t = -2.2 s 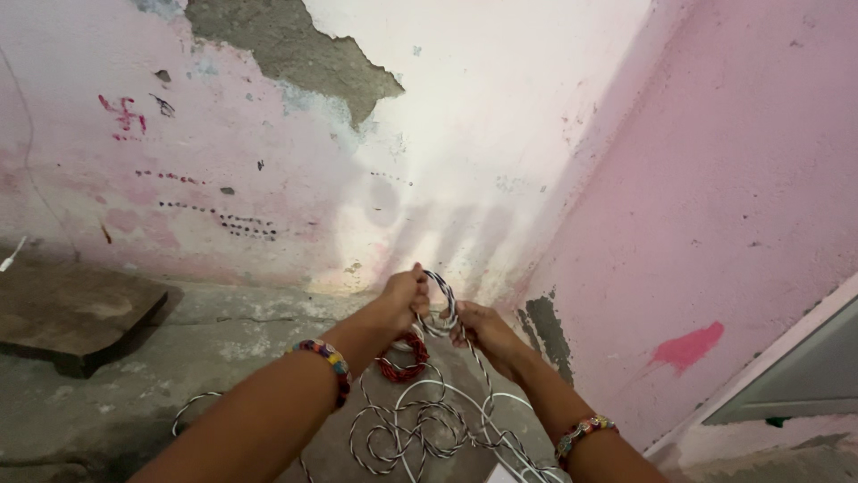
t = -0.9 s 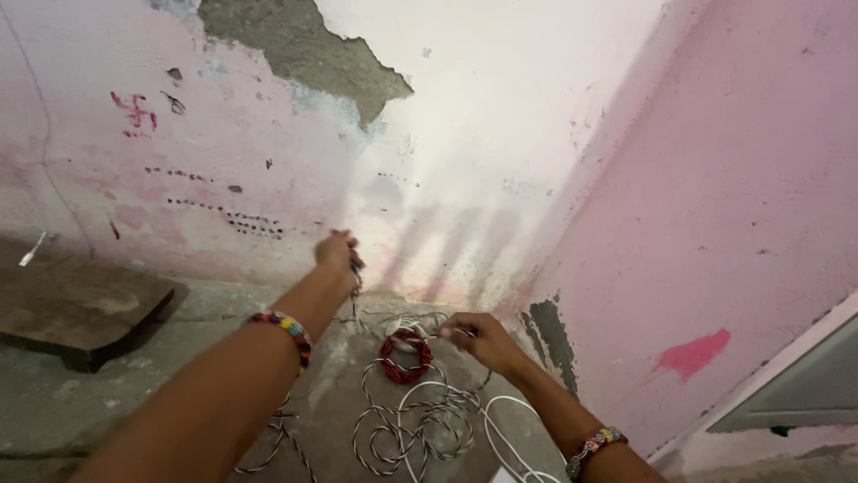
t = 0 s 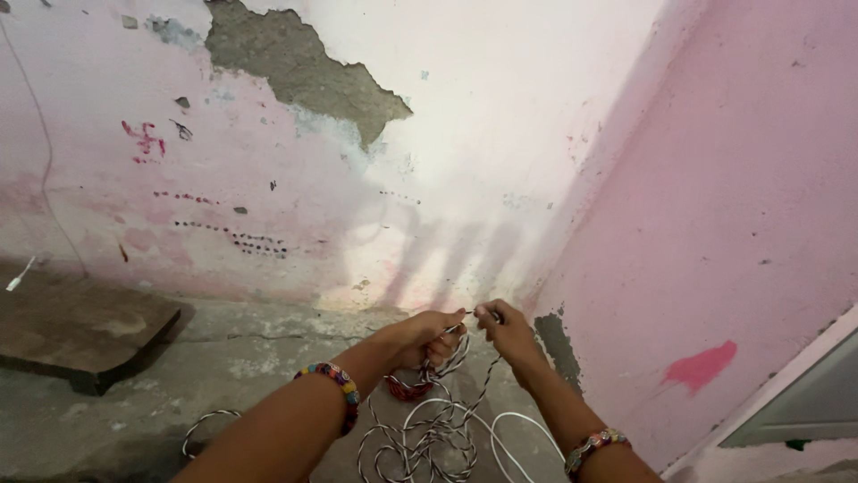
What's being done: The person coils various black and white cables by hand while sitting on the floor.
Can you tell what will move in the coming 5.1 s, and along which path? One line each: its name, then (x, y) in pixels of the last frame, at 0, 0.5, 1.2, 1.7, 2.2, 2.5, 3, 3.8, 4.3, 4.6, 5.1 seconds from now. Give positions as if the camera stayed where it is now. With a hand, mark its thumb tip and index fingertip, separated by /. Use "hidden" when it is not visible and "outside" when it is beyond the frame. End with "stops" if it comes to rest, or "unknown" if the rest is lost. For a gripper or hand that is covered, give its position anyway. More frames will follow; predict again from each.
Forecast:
black-and-white twisted cable: (450, 356) (455, 338) (452, 326) (458, 321) (434, 293) (404, 283) (373, 312) (428, 332) (413, 316) (348, 296) (346, 335)
left hand: (460, 311)/(459, 333) (453, 294)/(442, 313) (447, 278)/(448, 308) (446, 273)/(459, 291) (411, 238)/(422, 252) (375, 223)/(391, 238) (334, 213)/(341, 228) (437, 305)/(427, 328) (419, 307)/(414, 319) (346, 287)/(340, 304) (369, 303)/(363, 320)
right hand: (478, 311)/(476, 316) (457, 332)/(453, 331) (474, 286)/(480, 312) (479, 297)/(465, 314) (441, 339)/(417, 354) (428, 359)/(414, 385) (466, 371)/(458, 389) (482, 308)/(488, 309) (538, 340)/(520, 315) (546, 344)/(536, 340) (531, 409)/(534, 387)

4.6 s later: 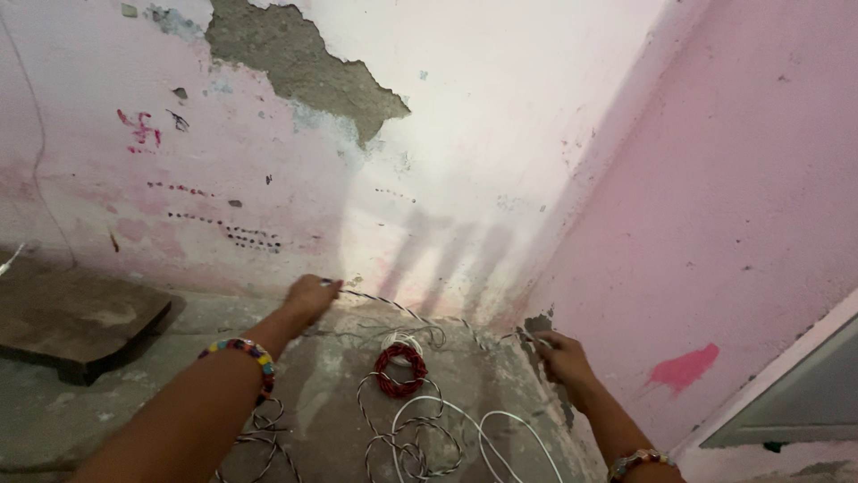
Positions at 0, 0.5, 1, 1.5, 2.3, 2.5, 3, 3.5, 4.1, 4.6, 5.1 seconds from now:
black-and-white twisted cable: (342, 293) (339, 332) (418, 368) (435, 358) (455, 338) (459, 335) (464, 327) (458, 347) (448, 359) (440, 349) (435, 339)
left hand: (340, 283)/(334, 301) (363, 300)/(357, 316) (440, 328)/(421, 351) (438, 318)/(436, 346) (443, 315)/(447, 332) (445, 322)/(449, 326) (442, 335)/(447, 325) (443, 359)/(439, 357) (453, 315)/(451, 345) (441, 304)/(430, 323) (431, 300)/(418, 318)
right hand: (539, 344)/(530, 340) (523, 409)/(527, 387) (436, 370)/(428, 348) (443, 349)/(438, 351) (473, 311)/(463, 311) (479, 307)/(469, 310) (489, 304)/(481, 308) (472, 321)/(462, 320) (457, 325)/(448, 325) (446, 337)/(450, 340) (444, 337)/(446, 347)

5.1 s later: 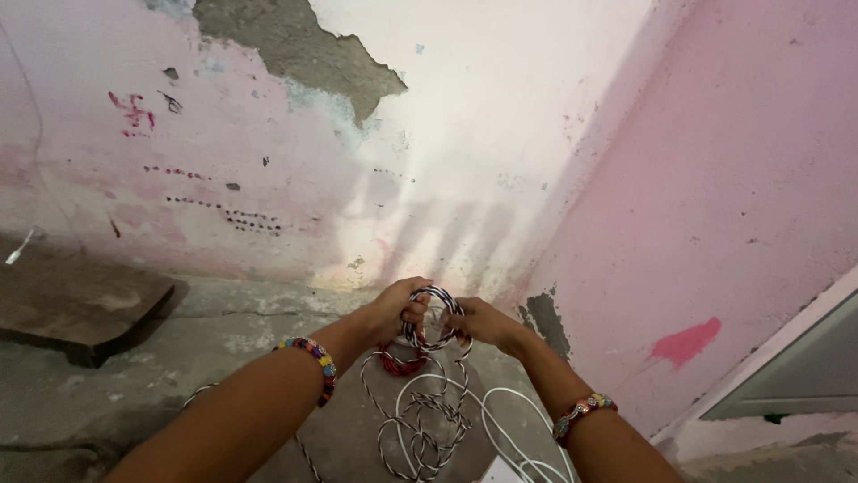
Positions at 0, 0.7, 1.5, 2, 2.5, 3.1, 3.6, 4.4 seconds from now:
black-and-white twisted cable: (433, 319) (433, 299) (437, 300) (440, 280) (418, 262) (382, 267) (398, 286) (423, 319)
left hand: (429, 281)/(416, 299) (437, 252)/(426, 271) (452, 257)/(431, 270) (434, 232)/(422, 250) (397, 210)/(391, 225) (366, 208)/(377, 228) (413, 240)/(422, 258) (451, 278)/(442, 299)
right hand: (442, 317)/(444, 327) (448, 283)/(435, 295) (462, 280)/(452, 297) (458, 297)/(443, 304) (430, 313)/(413, 325) (406, 331)/(400, 324) (412, 304)/(403, 296) (452, 291)/(455, 284)

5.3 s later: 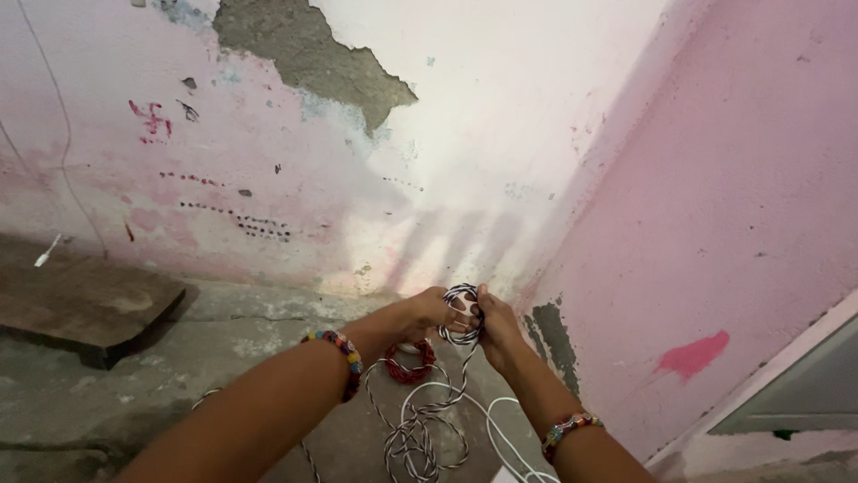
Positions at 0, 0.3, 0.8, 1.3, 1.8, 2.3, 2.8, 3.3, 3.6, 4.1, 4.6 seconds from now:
black-and-white twisted cable: (461, 317) (463, 319) (457, 319) (446, 343) (448, 342) (449, 351) (446, 346) (449, 301) (439, 276) (397, 309) (419, 317)
left hand: (460, 319)/(463, 312) (453, 333)/(462, 314) (446, 326)/(444, 327) (462, 300)/(456, 330) (463, 286)/(447, 314) (457, 311)/(451, 326) (462, 308)/(449, 318) (441, 261)/(439, 271) (414, 234)/(422, 248) (368, 213)/(384, 225) (436, 274)/(441, 296)
right hand: (483, 285)/(468, 298) (482, 287)/(472, 302) (483, 292)/(470, 303) (454, 304)/(446, 316) (458, 303)/(448, 312) (464, 313)/(455, 318) (465, 309)/(456, 315) (466, 313)/(449, 321) (456, 313)/(436, 339) (439, 338)/(432, 349) (445, 297)/(443, 299)

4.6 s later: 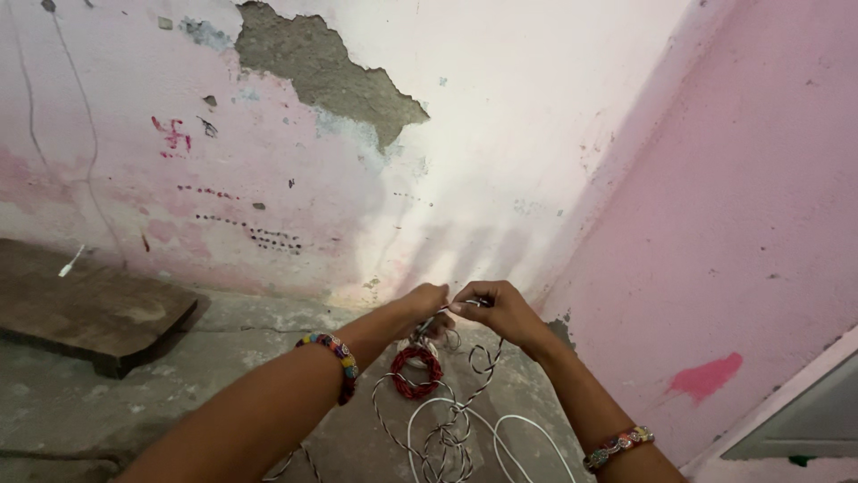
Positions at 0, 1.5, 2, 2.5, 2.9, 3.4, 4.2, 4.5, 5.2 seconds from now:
black-and-white twisted cable: (429, 329) (446, 304) (434, 327) (443, 289) (431, 246) (410, 269) (426, 288) (440, 311) (456, 319)
left hand: (445, 287)/(451, 308) (458, 255)/(429, 271) (454, 285)/(424, 294) (445, 244)/(417, 260) (410, 200)/(399, 223) (426, 233)/(450, 251) (456, 294)/(450, 309) (461, 302)/(447, 331) (472, 279)/(490, 312)
right hand: (455, 309)/(453, 311) (491, 351)/(492, 358) (541, 299)/(534, 308) (491, 330)/(480, 353) (473, 314)/(470, 336) (442, 353)/(437, 359) (453, 320)/(462, 314) (469, 317)/(474, 317) (488, 288)/(480, 304)

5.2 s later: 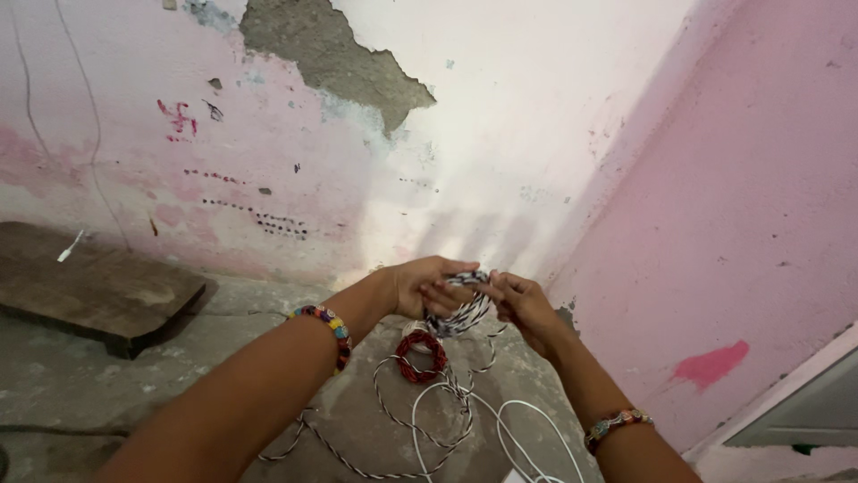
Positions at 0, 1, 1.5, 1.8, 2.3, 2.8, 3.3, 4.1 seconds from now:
black-and-white twisted cable: (459, 305) (444, 216) (436, 211) (427, 216) (440, 299) (444, 305) (433, 284) (373, 280)
left hand: (475, 264)/(493, 297) (415, 172)/(458, 179) (428, 149)/(431, 163) (449, 213)/(443, 211) (459, 332)/(446, 313) (459, 318)/(462, 319) (448, 305)/(446, 295) (381, 293)/(374, 294)
right hand: (492, 274)/(484, 290) (474, 289)/(464, 304) (472, 305)/(466, 317) (497, 278)/(485, 286) (521, 254)/(514, 261) (479, 274)/(468, 273) (478, 291)/(469, 294) (539, 292)/(543, 304)

